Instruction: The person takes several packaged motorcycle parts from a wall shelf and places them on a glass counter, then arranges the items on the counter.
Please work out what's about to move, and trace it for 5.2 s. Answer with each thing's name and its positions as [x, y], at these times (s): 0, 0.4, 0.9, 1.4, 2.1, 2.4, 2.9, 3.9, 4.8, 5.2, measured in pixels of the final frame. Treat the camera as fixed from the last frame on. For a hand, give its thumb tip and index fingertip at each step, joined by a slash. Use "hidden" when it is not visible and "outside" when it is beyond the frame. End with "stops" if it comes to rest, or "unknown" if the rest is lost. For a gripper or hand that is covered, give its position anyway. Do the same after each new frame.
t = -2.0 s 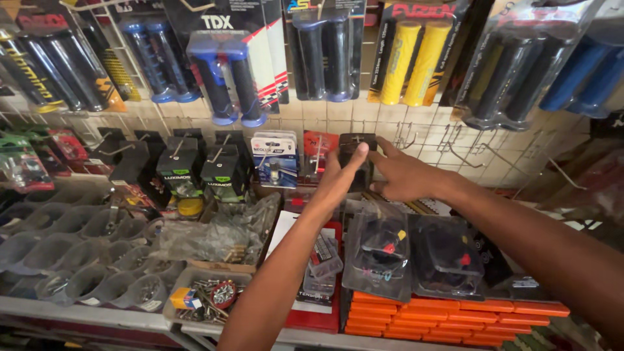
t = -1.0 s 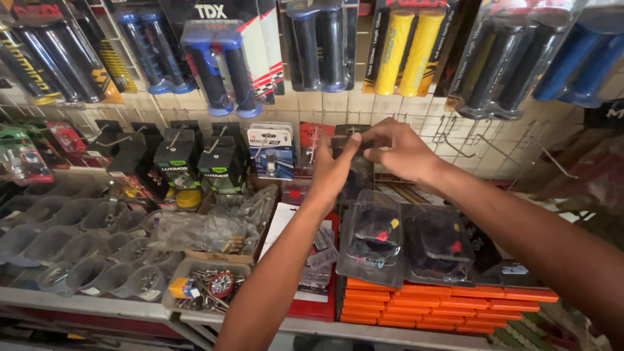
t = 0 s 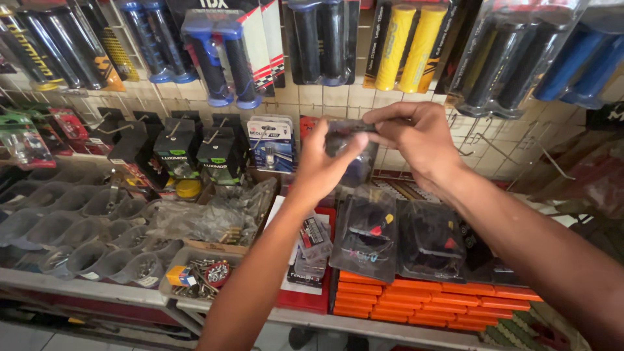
gray blister pack with dark blue part: [349, 156] [328, 161] [286, 219] [247, 348] outside outside hidden hidden hidden hidden
left hand: [365, 138]/[354, 127] [335, 179]/[322, 148] [281, 233]/[275, 200] [237, 342]/[221, 329] outside outside unknown
right hand: [380, 128]/[369, 119] [370, 166]/[365, 111] [317, 285]/[322, 220] outside/[271, 303] outside outside unknown

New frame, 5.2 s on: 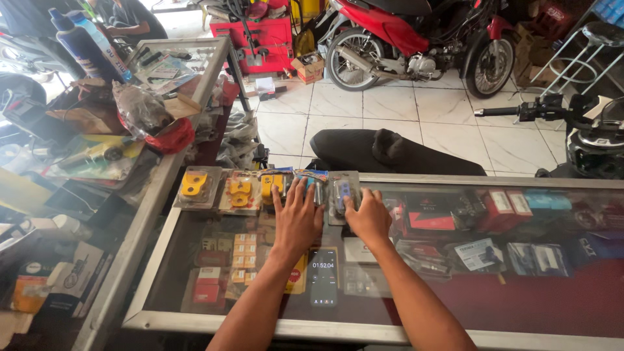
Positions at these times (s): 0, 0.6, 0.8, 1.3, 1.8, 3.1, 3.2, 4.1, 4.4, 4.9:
left hand: [321, 208]/[311, 185] [323, 208]/[312, 185] [322, 209]/[311, 185] [326, 216]/[317, 190] [359, 260]/[359, 221] outside outside unknown
right hand: [346, 199]/[362, 191] [343, 200]/[356, 196] [342, 201]/[356, 195] [343, 209]/[359, 192] [370, 252]/[388, 228] outside outside unknown

